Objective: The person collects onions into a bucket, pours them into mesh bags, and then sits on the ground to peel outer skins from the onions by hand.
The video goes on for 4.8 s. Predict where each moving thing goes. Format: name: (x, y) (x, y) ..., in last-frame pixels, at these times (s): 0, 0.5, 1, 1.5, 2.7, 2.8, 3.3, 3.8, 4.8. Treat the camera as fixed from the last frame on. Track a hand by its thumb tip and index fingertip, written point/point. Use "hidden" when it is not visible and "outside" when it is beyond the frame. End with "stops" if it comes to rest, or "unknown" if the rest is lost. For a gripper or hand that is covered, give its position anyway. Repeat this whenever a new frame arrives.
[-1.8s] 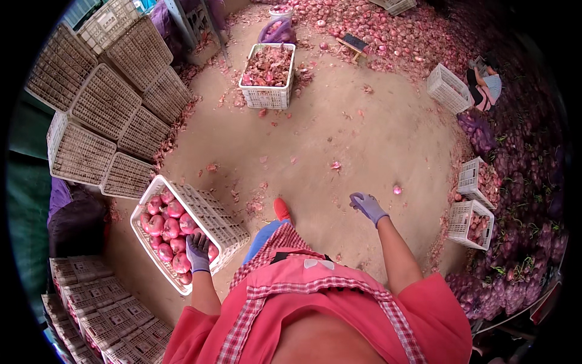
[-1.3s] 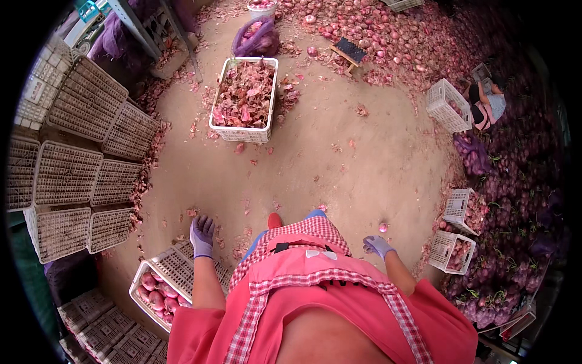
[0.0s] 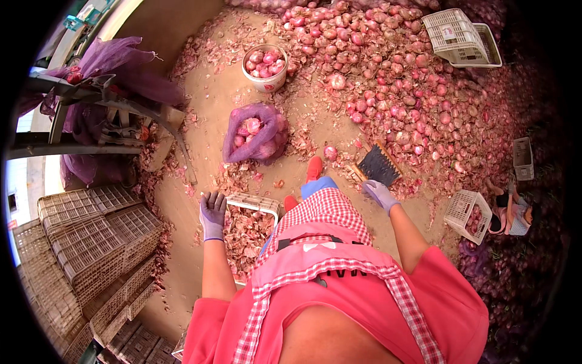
white plastic bucket with red logo: (266, 68) (266, 68) (266, 68) (268, 69) (283, 43) (291, 39) (355, 54) (406, 119) (383, 307)
left hand: (201, 198)/(209, 193) (220, 115)/(226, 122) (277, 45)/(273, 49) (258, 61)/(256, 59) (270, 49)/(269, 48) (275, 41)/(275, 40) (337, 38)/(336, 37) (400, 108)/(398, 107) (397, 304)/(398, 302)
right hand: (364, 184)/(362, 185) (341, 84)/(337, 90) (355, 92)/(352, 99) (358, 118)/(355, 127) (345, 163)/(340, 163) (335, 175)/(330, 173) (310, 211)/(308, 209) (259, 219)/(259, 216) (216, 303)/(214, 300)

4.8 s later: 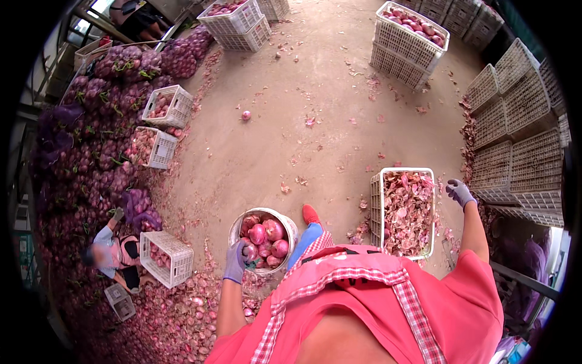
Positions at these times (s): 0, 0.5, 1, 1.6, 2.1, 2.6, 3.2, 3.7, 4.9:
white plastic bucket with red logo: (264, 240) (249, 166) (263, 93) (292, 33) (295, 13) outside outside outside outside
left hand: (244, 241)/(245, 245) (231, 159)/(231, 163) (244, 79)/(245, 83) (281, 21)/(282, 22) (286, 2)/(287, 3) outside outside outside outside
right hand: (447, 185)/(446, 182) (453, 155)/(453, 155) (443, 61)/(445, 65) (452, 23)/(452, 25) outside outside outside outside outside

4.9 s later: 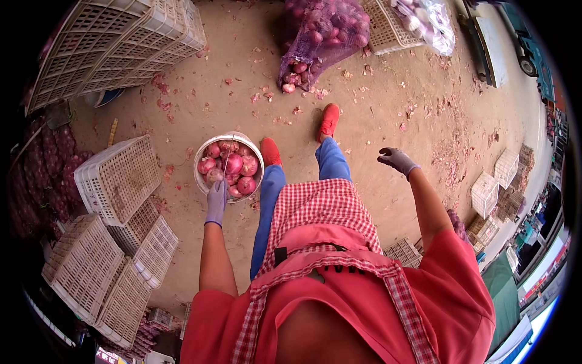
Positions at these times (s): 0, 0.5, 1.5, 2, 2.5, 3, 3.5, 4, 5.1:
white plastic bucket with red logo: (229, 167) (253, 128) (253, 124) (253, 124) (253, 124) (253, 124) (253, 124) (253, 124) (258, 126)
purple mesh bag of onions: (323, 36) (323, 36) (330, 68) (325, 41) outside outside outside outside (330, 27)
left hand: (223, 180)/(227, 186) (259, 141)/(254, 146) (282, 79)/(284, 83) (284, 70)/(287, 72) outside outside outside (246, 54)/(245, 62) (233, 131)/(232, 121)
right hand: (379, 160)/(382, 154) (328, 111)/(329, 110) (308, 88)/(304, 89) (328, 83)/(322, 84) (419, 17)/(402, 16) (408, 20)/(393, 28) (390, 32)/(378, 41) (386, 33)/(373, 41) (337, 71)/(334, 85)

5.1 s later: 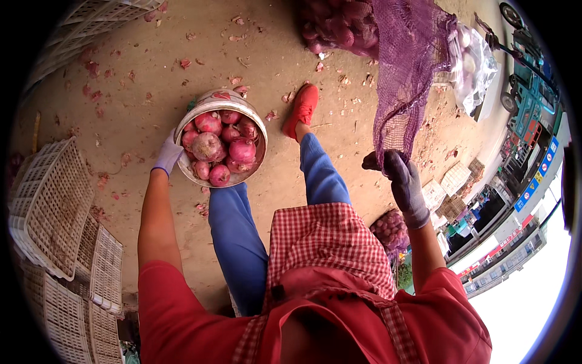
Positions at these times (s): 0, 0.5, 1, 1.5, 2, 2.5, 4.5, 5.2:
white plastic bucket with red logo: (221, 141) (220, 141) (223, 138) (287, 141) (394, 100) (414, 70) (460, 72) (460, 72)
purple mesh bag of onions: (387, 45) (360, 49) (342, 58) (384, 35) (443, 31) (435, 23) (484, 45) (500, 46)
left hand: (185, 145)/(183, 127) (183, 150)/(182, 129) (184, 151)/(182, 131) (208, 144)/(210, 112) (288, 43)/(295, 13) outside unknown
right hand: (391, 152)/(371, 160) (298, 107)/(285, 111) (277, 116)/(263, 122) (362, 144)/(338, 137) (436, 139)/(410, 126) (432, 128)/(406, 114) (486, 139)/(478, 130) (498, 110)/(496, 103)

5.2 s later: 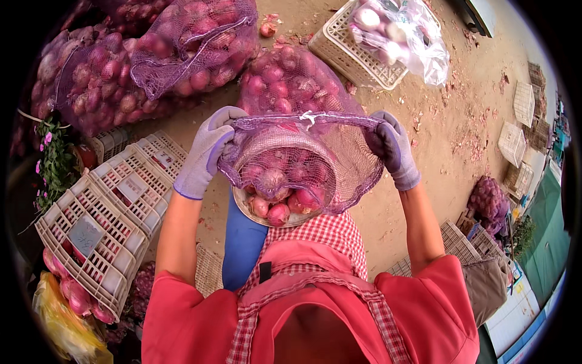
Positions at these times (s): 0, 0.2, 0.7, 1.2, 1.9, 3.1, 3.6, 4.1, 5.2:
white plastic bucket with red logo: (285, 178) (285, 178) (285, 178) (285, 178) (285, 178) (297, 122) (302, 116) (282, 108) (270, 166)
purple mesh bag of onions: (296, 114) (296, 108) (294, 102) (297, 95) (282, 112) (297, 76) (304, 55) (297, 48) (283, 90)
left hand: (237, 130)/(246, 117) (218, 119)/(229, 104) (196, 113)/(192, 102) (212, 106)/(219, 99) (216, 175)/(223, 168) (234, 108)/(231, 88) (219, 59)/(228, 45) (214, 56)/(219, 47) (238, 154)/(236, 151)
right hand: (377, 126)/(367, 125) (369, 105)/(360, 105) (387, 131)/(381, 112) (378, 125)/(370, 117) (355, 181)/(347, 178) (368, 125)/(361, 111) (369, 97)/(368, 91) (341, 100)/(340, 94) (309, 153)/(319, 148)

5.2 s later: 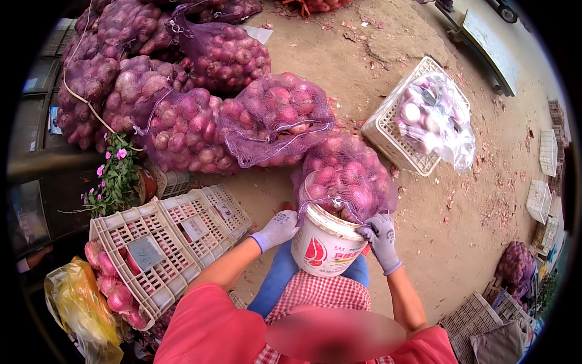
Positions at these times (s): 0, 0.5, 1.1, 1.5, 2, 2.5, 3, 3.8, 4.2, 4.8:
white plastic bucket with red logo: (329, 237) (356, 252) (334, 254) (340, 249) (390, 302) (395, 327) (421, 309) (408, 271) stops
purple mesh bag of onions: (344, 177) (336, 176) (324, 174) (347, 185) (359, 199) (368, 204) (352, 198) (348, 197) (352, 193) (356, 186)
left hand: (302, 222)/(300, 219) (311, 245)/(314, 252) (295, 230)/(299, 239) (288, 214)/(293, 228) (289, 195)/(289, 207) (335, 196)/(336, 198) (287, 171)/(289, 175) (263, 186)/(264, 178) (269, 198)/(271, 182) (264, 169)/(269, 168)
right hand: (359, 230)/(366, 226) (371, 187)/(376, 192) (372, 195)/(372, 193) (379, 264)/(382, 258) (411, 345)/(411, 339) outside/(398, 363) (404, 344)/(409, 339) (355, 250)/(384, 232) (392, 224)/(403, 217) (392, 229)/(387, 220)

